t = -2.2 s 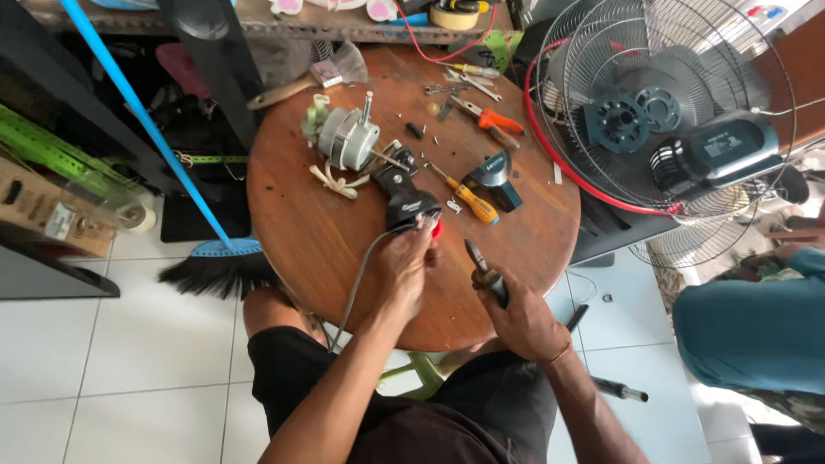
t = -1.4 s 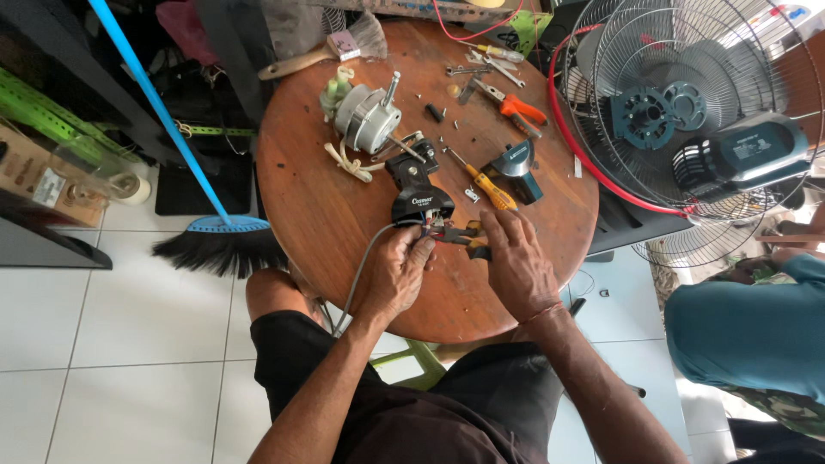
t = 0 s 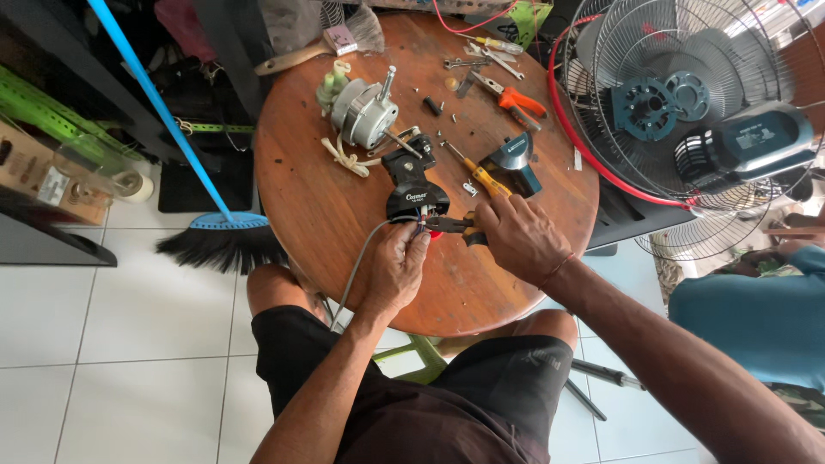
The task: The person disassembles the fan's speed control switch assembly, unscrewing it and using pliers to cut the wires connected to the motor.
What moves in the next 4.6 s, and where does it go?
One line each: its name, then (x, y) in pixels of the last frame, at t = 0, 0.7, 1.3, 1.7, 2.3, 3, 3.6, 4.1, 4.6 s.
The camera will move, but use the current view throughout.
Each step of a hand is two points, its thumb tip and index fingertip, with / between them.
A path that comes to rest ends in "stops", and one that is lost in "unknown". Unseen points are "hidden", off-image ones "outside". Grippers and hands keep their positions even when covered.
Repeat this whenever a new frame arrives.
yellow and black cutting pliers: (467, 228) (472, 243) (472, 232) (469, 229) (468, 234) (469, 248) (511, 241) stops
black fan neck bracket: (412, 188) (421, 192) (419, 192) (415, 192) (416, 194) (419, 196) (420, 197) (432, 197) (440, 196)
red and white speed switch: (432, 232) (436, 236) (438, 239) (438, 237) (439, 241) (439, 244) (430, 246) (428, 253) (454, 267)
left hand: (425, 241)/(429, 241) (429, 242)/(431, 238) (433, 241)/(435, 239) (434, 244)/(436, 241) (433, 245)/(435, 241) (434, 244)/(435, 241) (448, 261)/(429, 243) (427, 244)/(417, 238) (432, 237)/(432, 226)
right hand: (489, 228)/(490, 224) (481, 269)/(484, 247) (498, 232)/(487, 220) (493, 233)/(483, 216) (490, 232)/(485, 226) (470, 271)/(476, 259) (500, 268)/(520, 240) (464, 268)/(481, 242) (430, 282)/(452, 261)

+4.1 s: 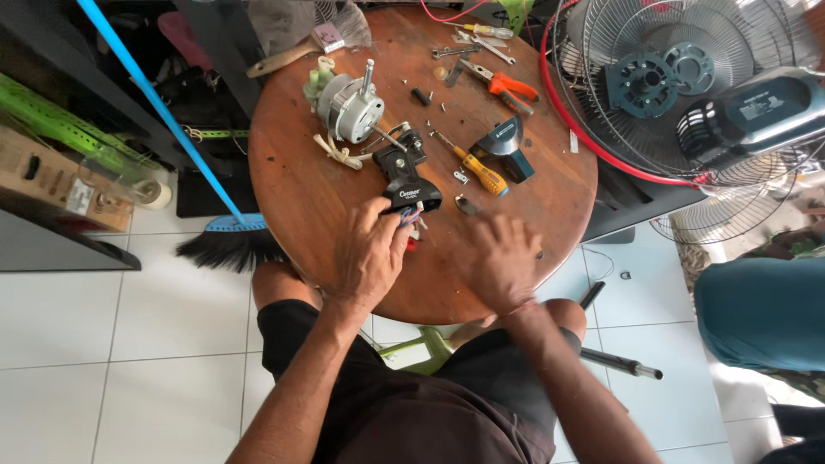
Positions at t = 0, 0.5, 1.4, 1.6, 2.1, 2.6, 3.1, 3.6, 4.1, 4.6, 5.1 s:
yellow and black cutting pliers: (482, 222) (482, 222) (482, 222) (482, 222) (482, 222) (482, 222) (482, 222) (489, 229) (465, 258) (457, 259) (474, 259)
red and white speed switch: (412, 241) (440, 254) (453, 258) (460, 258) (459, 255) (442, 260) (427, 237) stops
grey power cord: hidden hidden (390, 239) hidden hidden hidden hidden hidden (364, 275) (364, 263) (361, 270)
left hand: (411, 232)/(402, 227) (414, 224)/(415, 214) (388, 203)/(392, 199) (402, 233)/(411, 226) (444, 259)/(442, 254) (435, 235)/(437, 230) (422, 228)/(426, 223) (440, 248)/(443, 241) (439, 249)/(442, 239) (437, 246)/(438, 239) (430, 244)/(433, 236)
right hand: (453, 256)/(470, 229) (418, 270)/(441, 249) (441, 280)/(459, 241) (441, 277)/(461, 242) (457, 274)/(466, 239) (435, 280)/(450, 242) (463, 266)/(473, 244) (487, 253)/(500, 228) (447, 280)/(447, 289) (462, 291)/(443, 278) (469, 304)/(448, 279)

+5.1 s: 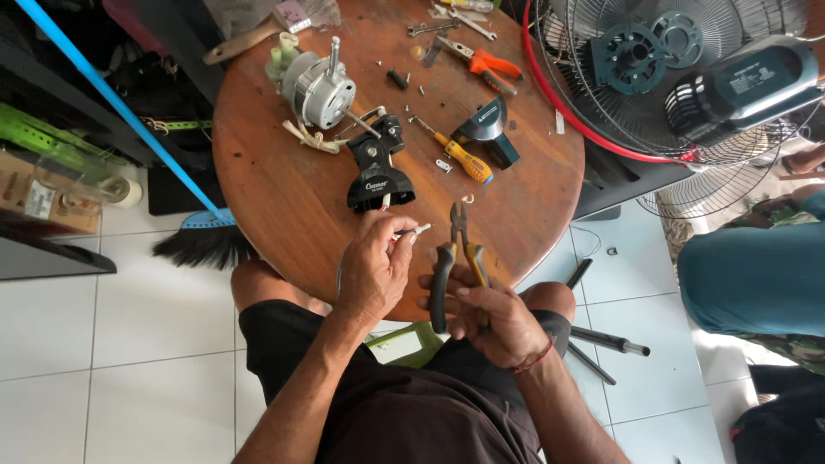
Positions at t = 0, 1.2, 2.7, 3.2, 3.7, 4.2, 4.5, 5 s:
yellow and black cutting pliers: (459, 254) (436, 257) (462, 242) (461, 213) stops
grey power cord: (340, 271) (342, 272) (340, 269) (337, 276) (334, 283) (332, 289) (350, 278) (380, 259)
left hand: (413, 240)/(414, 231) (424, 250)/(425, 240) (417, 245)/(418, 235) (402, 243)/(406, 236) (402, 237)/(404, 230) (397, 229)/(399, 226) (375, 234)/(379, 227) (342, 234)/(341, 232)
right hand: (456, 301)/(434, 274) (426, 287)/(427, 278) (445, 279)/(444, 252) (449, 241)/(469, 194) (408, 241)/(410, 243) (412, 244)/(419, 246) (426, 244)/(432, 241) (431, 275)/(438, 272)

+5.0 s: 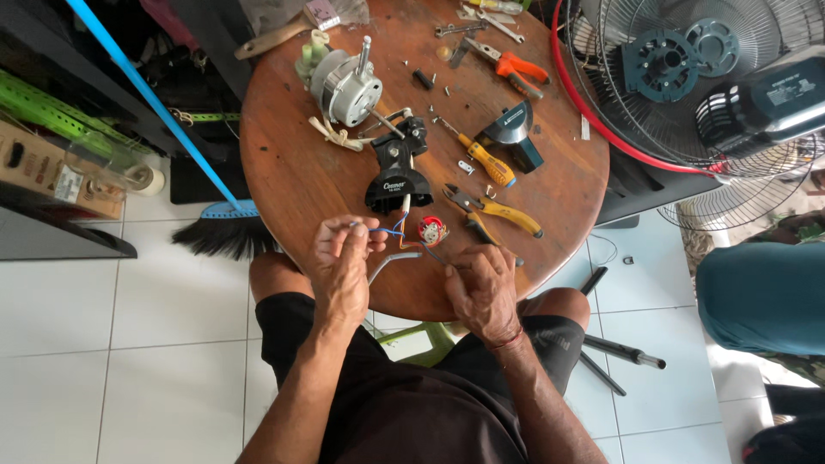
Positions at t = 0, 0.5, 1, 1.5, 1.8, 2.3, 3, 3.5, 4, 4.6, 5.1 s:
analog multimeter: hidden hidden hidden outside outside outside outside hidden hidden (614, 260) (416, 322)
red test probe: hidden hidden hidden outside outside outside outside outside (809, 40) hidden hidden
left hand: (365, 231)/(364, 229) (408, 257)/(406, 246) (408, 247)/(402, 243) (388, 217)/(387, 225) (395, 225)/(392, 222) unknown
right hand: (450, 276)/(458, 273) (449, 277)/(456, 272) (444, 278)/(452, 275) (448, 269)/(454, 273) (508, 154)/(507, 128) outside outside outside outside (609, 328)/(623, 310) (579, 241)/(584, 229)

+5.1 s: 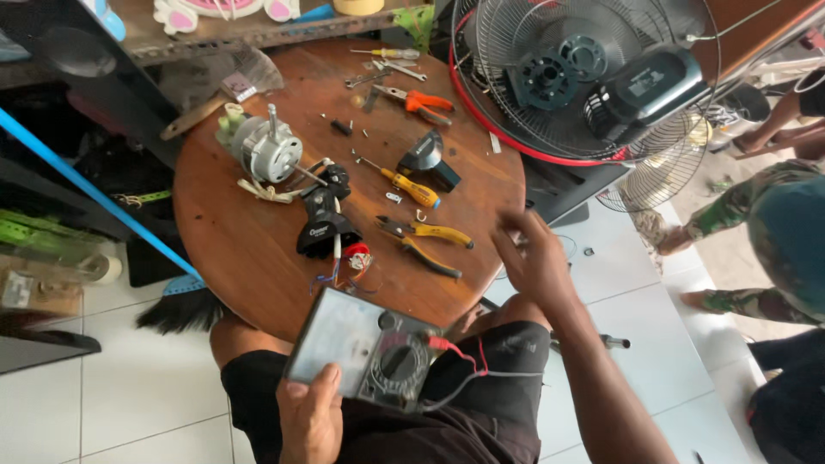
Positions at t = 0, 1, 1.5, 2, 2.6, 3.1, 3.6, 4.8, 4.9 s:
yellow and black cutting pliers: (419, 237) (411, 225) (400, 166) stops
analog multimeter: (363, 351) (343, 342) (347, 341) (425, 220) (408, 221) stops
red test probe: hidden hidden hidden hidden hidden (390, 380) (489, 345) (470, 342) (466, 330)
black test probe: hidden hidden hidden hidden hidden hidden hidden (433, 350) (417, 327)
yellow-handled screwdriver: (410, 187) (410, 187) (398, 147) stops
left hand: (335, 376)/(337, 361) (309, 367)/(309, 338) (314, 355)/(319, 332) (391, 216)/(393, 235) (393, 226)/(388, 215) (476, 362)/(490, 362) (463, 314)/(504, 333) (425, 378)/(430, 325) (406, 366)/(412, 321)
right hand: (497, 243)/(500, 231) (419, 265)/(412, 229) (412, 196)/(402, 165) (498, 380)/(465, 356) (534, 354)/(517, 334) (490, 287)/(471, 261) (518, 378)/(528, 395) (447, 362)/(432, 335) (443, 349)/(425, 321)

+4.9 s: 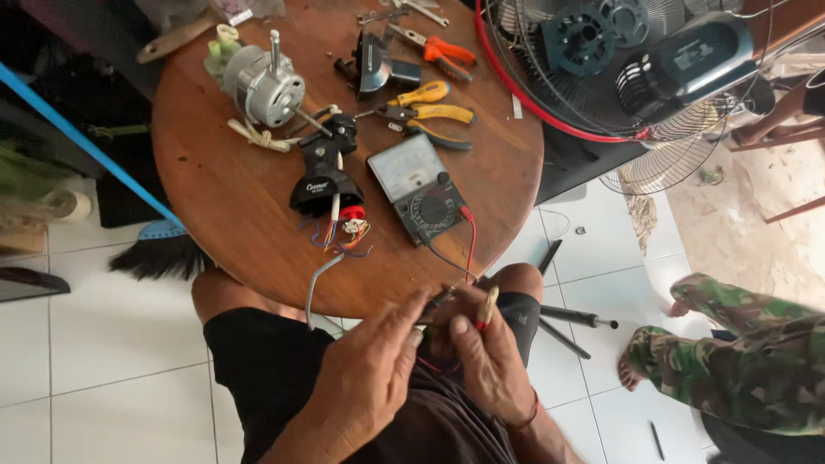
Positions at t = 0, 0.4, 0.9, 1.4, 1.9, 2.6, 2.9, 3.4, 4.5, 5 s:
red test probe: (486, 311) (490, 321) (456, 314) (443, 328) (422, 350) (405, 319) (378, 268) (393, 300) (415, 251) (416, 274)
black test probe: (432, 303) (361, 294) (398, 328) (393, 336) (373, 325) (342, 310) (328, 303) (340, 324) (374, 289) (376, 310)
left hand: (417, 343)/(427, 296) (354, 323)/(370, 283) (390, 315)/(407, 303) (390, 313)/(405, 314) (370, 323)/(383, 330) (350, 295)/(364, 303) (315, 261)/(329, 269) (334, 282)/(346, 287) (351, 244)/(360, 248) (358, 262)/(370, 270)
right hand: (460, 329)/(439, 296) (485, 320)/(467, 325) (463, 328)/(460, 325) (440, 344)/(441, 334) (432, 278)/(457, 228) (454, 266)/(449, 263) (468, 304)/(456, 302) (463, 327)/(446, 310) (397, 372)/(398, 341) (399, 383)/(387, 363)

